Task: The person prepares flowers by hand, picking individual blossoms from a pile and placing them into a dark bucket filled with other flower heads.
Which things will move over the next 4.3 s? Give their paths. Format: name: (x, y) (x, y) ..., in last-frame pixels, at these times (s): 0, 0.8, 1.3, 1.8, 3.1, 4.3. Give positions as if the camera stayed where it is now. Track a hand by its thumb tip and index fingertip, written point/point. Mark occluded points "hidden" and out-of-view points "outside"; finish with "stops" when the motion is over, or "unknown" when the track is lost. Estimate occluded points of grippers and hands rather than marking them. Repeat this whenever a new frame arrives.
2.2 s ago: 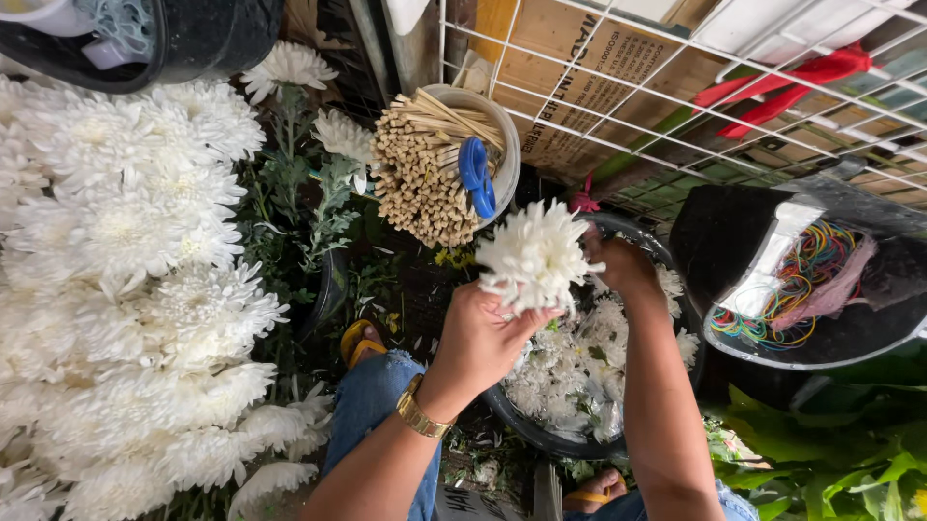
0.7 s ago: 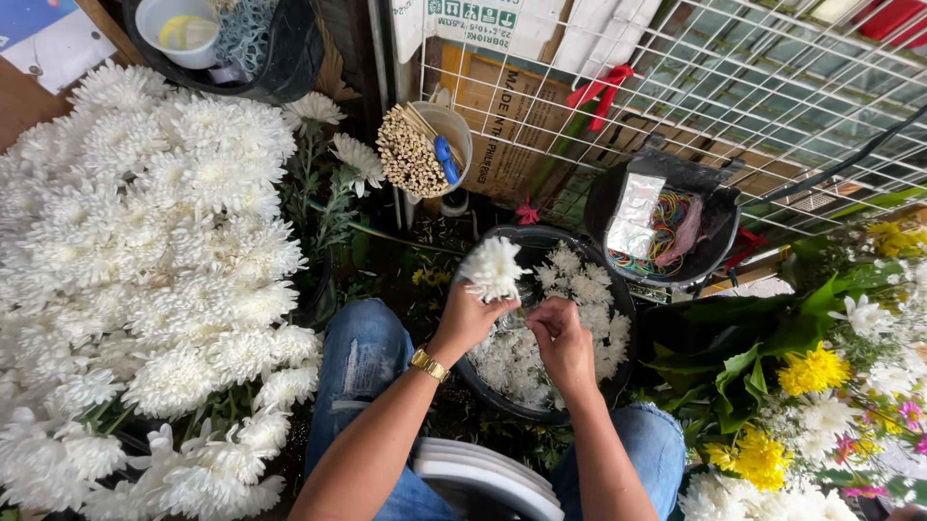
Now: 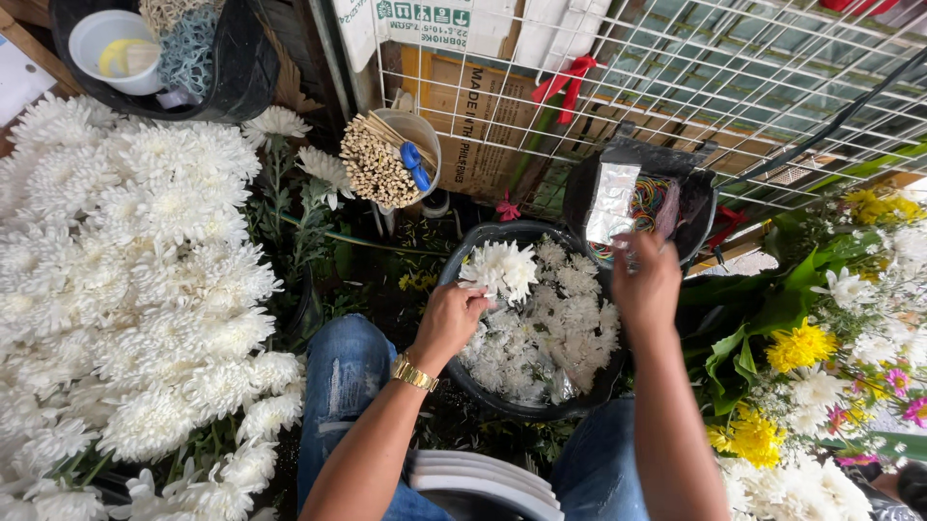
bunch of white chrysanthemums: (500, 271) (488, 256) (474, 252) (461, 273) (489, 269) (493, 269)
left hand: (495, 303)/(488, 296) (493, 299)/(484, 292) (485, 298)/(476, 300) (496, 305)/(492, 308) (490, 310)/(483, 306) (510, 323)/(494, 306)
right hand: (619, 253)/(618, 242) (514, 313)/(515, 301) (534, 249)/(537, 237) (398, 185)/(405, 171) (502, 328)/(504, 325) (509, 314)/(507, 316)

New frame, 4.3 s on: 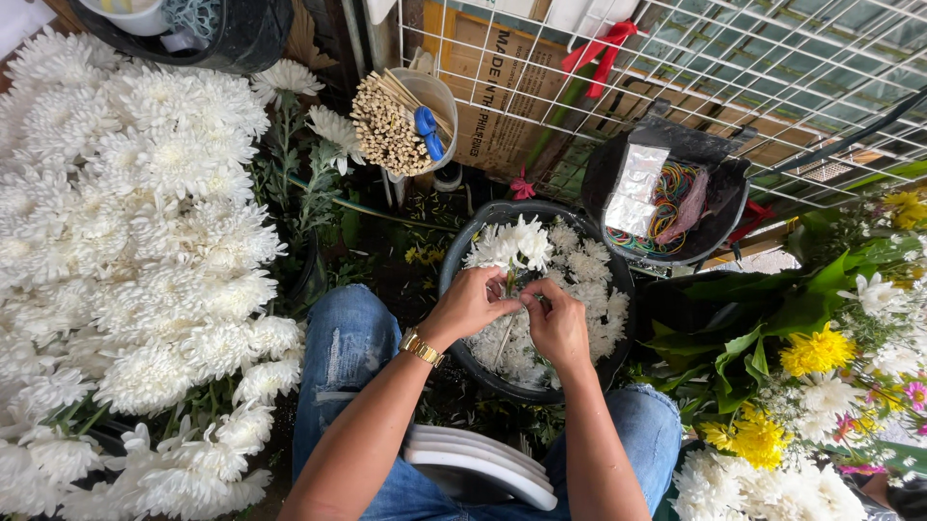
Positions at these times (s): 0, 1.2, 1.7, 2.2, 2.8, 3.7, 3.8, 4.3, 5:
bunch of white chrysanthemums: (510, 247) (433, 227) (488, 247) (443, 232) (501, 250) (539, 282) (545, 289) (585, 276) (564, 284)
wooden skewer: (505, 340) (495, 276) (504, 330) (510, 304) (502, 359) (487, 380) (492, 366) (514, 301) hidden
left hand: (522, 304)/(507, 286) (471, 254)/(461, 246) (494, 271)/(488, 244) (477, 263)/(476, 264) (510, 299)/(498, 310) (531, 337)/(533, 316) (529, 326)/(544, 284) (522, 300)/(523, 309) (522, 311)/(520, 313)
right hand: (522, 295)/(520, 297) (538, 303)/(539, 298) (512, 290)/(511, 289) (488, 351)/(479, 343) (558, 289)/(560, 295) (513, 322)/(515, 312) (512, 316)/(517, 292) (529, 308)/(543, 296) (507, 305)/(539, 318)

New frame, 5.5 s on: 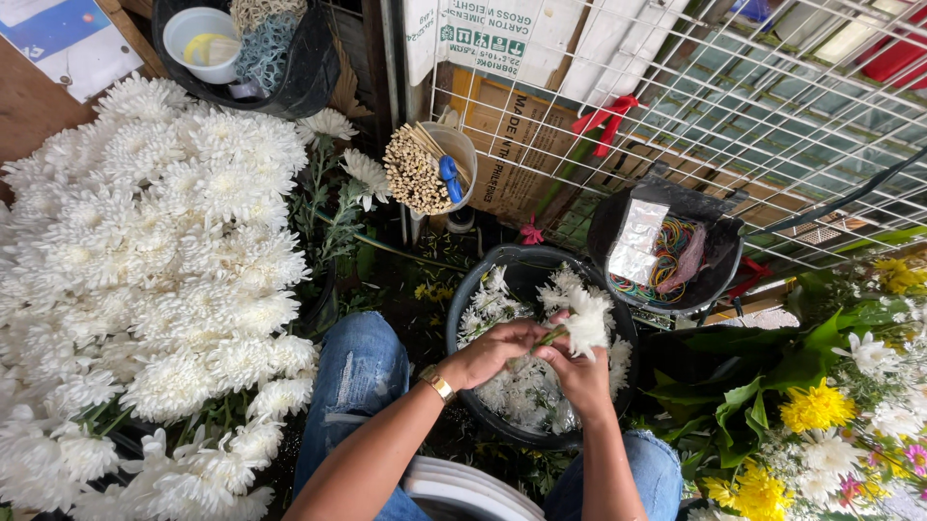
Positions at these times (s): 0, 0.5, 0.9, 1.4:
bunch of white chrysanthemums: (584, 323) (559, 321) (585, 327) (583, 340)
left hand: (538, 338)/(549, 345) (531, 349)/(528, 353) (545, 344)/(547, 352) (537, 365)/(541, 373)
right hand: (536, 347)/(540, 336) (520, 351)/(534, 333) (538, 339)/(554, 326) (537, 372)/(542, 347)

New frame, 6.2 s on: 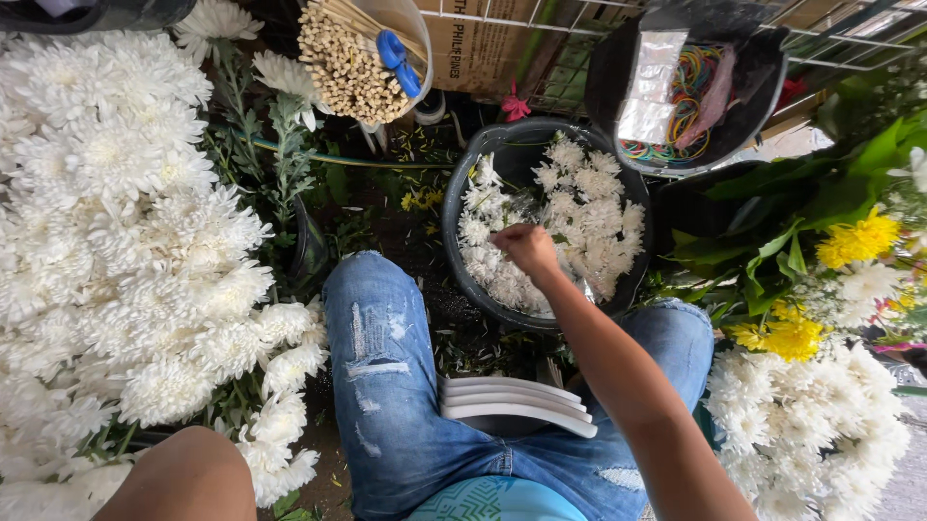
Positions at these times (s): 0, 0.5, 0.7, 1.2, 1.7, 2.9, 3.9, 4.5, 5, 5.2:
small white flower with stem: hidden (511, 175) (483, 163) (435, 189) (461, 144) (468, 213) (497, 161) (481, 157) (464, 165) (443, 170)
fuller white flower with stem: hidden hidden hidden hidden hidden hidden (551, 218) (518, 208) (493, 201) (466, 201)
right hand: (492, 238)/(493, 239) (541, 251)/(542, 244) (517, 255)/(520, 244) (509, 258)/(505, 257) (506, 188)/(510, 176) (552, 250)/(556, 256) (544, 239)/(536, 240) (505, 271)/(511, 248) (507, 266)/(513, 254) (513, 260)/(518, 254)

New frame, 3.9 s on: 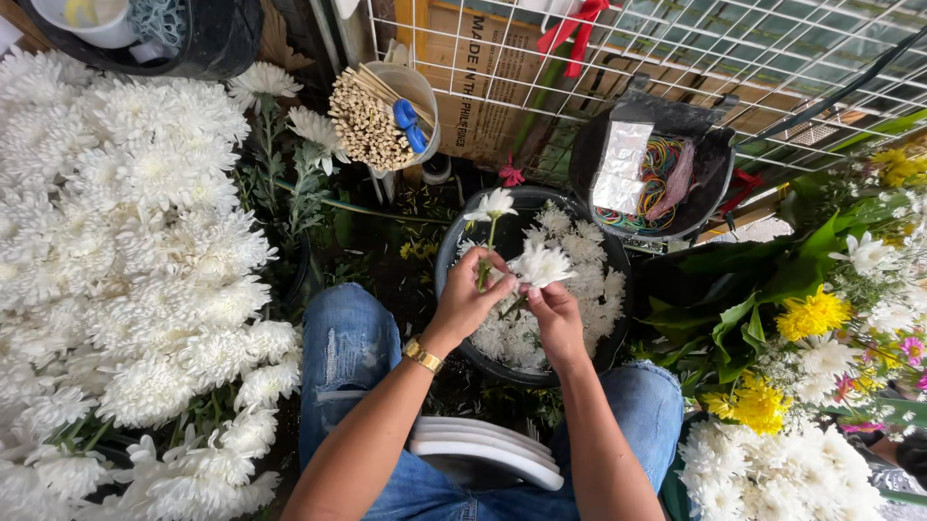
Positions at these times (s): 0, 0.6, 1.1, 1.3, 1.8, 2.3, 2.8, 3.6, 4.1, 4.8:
small white flower with stem: (492, 208) (479, 203) (464, 209) (445, 212) (400, 193) (429, 202) (471, 216) (490, 228) (453, 220) (463, 211)
fuller white flower with stem: (539, 268) (509, 252) (487, 244) (463, 241) (429, 224) (451, 230) (495, 247) (505, 261) (479, 236) (539, 233)
left hand: (511, 284)/(506, 270) (502, 263)/(498, 247) (502, 269)/(490, 256) (488, 263)/(472, 253) (453, 241)/(437, 238) (467, 254)/(449, 252) (501, 278)/(489, 268) (505, 290)/(494, 282) (483, 267)/(464, 269) (496, 264)/(483, 263)
right hand: (532, 286)/(524, 286) (493, 311)/(500, 290) (495, 306)/(501, 296) (501, 300)/(506, 294) (468, 336)/(479, 318) (472, 332)/(473, 327) (491, 307)/(489, 292) (494, 305)/(492, 302) (499, 311)/(504, 310) (518, 291)/(512, 284)

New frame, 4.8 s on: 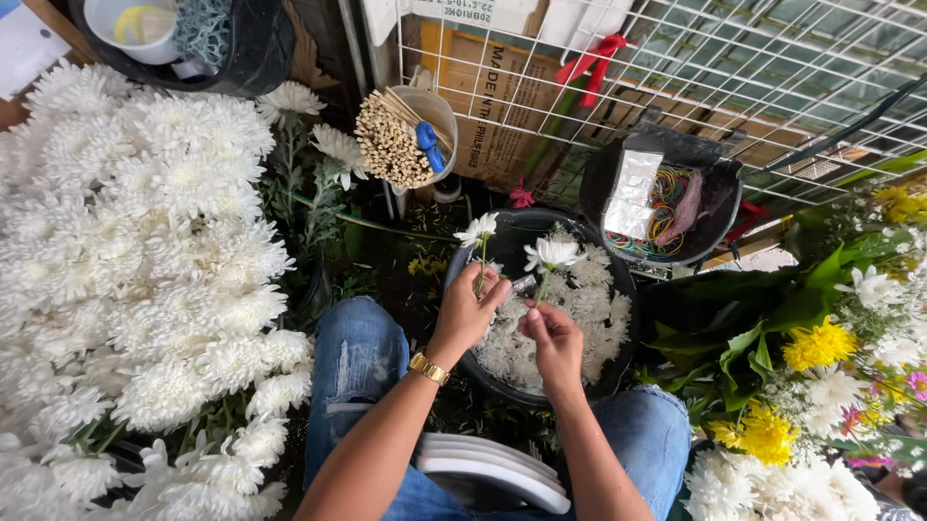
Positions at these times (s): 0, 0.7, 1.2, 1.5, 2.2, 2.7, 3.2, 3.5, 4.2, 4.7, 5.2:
small white flower with stem: (479, 232) (491, 237) (487, 234) (422, 232) (482, 238) (466, 228) (492, 259) (508, 282) (497, 234) (484, 233) (477, 230)
fuller white flower with stem: (552, 256) (521, 271) (566, 268) (537, 263) (528, 266) (560, 258) (556, 264) (542, 283) (535, 269) (528, 268) (575, 271)
left hand: (510, 284)/(497, 283) (508, 282)/(506, 277) (501, 294)/(492, 284) (450, 256)/(439, 263) (514, 283)/(501, 282) (503, 279)/(490, 276) (516, 288)/(518, 282) (528, 306)/(518, 308) (512, 280)/(512, 273) (508, 281)/(506, 281) (497, 282)/(494, 284)
right hand: (529, 312)/(523, 304) (505, 328)/(499, 325) (525, 317)/(517, 318) (517, 320)/(510, 318) (514, 324)/(507, 319) (533, 312)/(534, 301) (535, 314)/(541, 305) (521, 320)/(530, 315) (518, 319)/(520, 315) (525, 316)/(526, 316) (533, 313)/(532, 314)

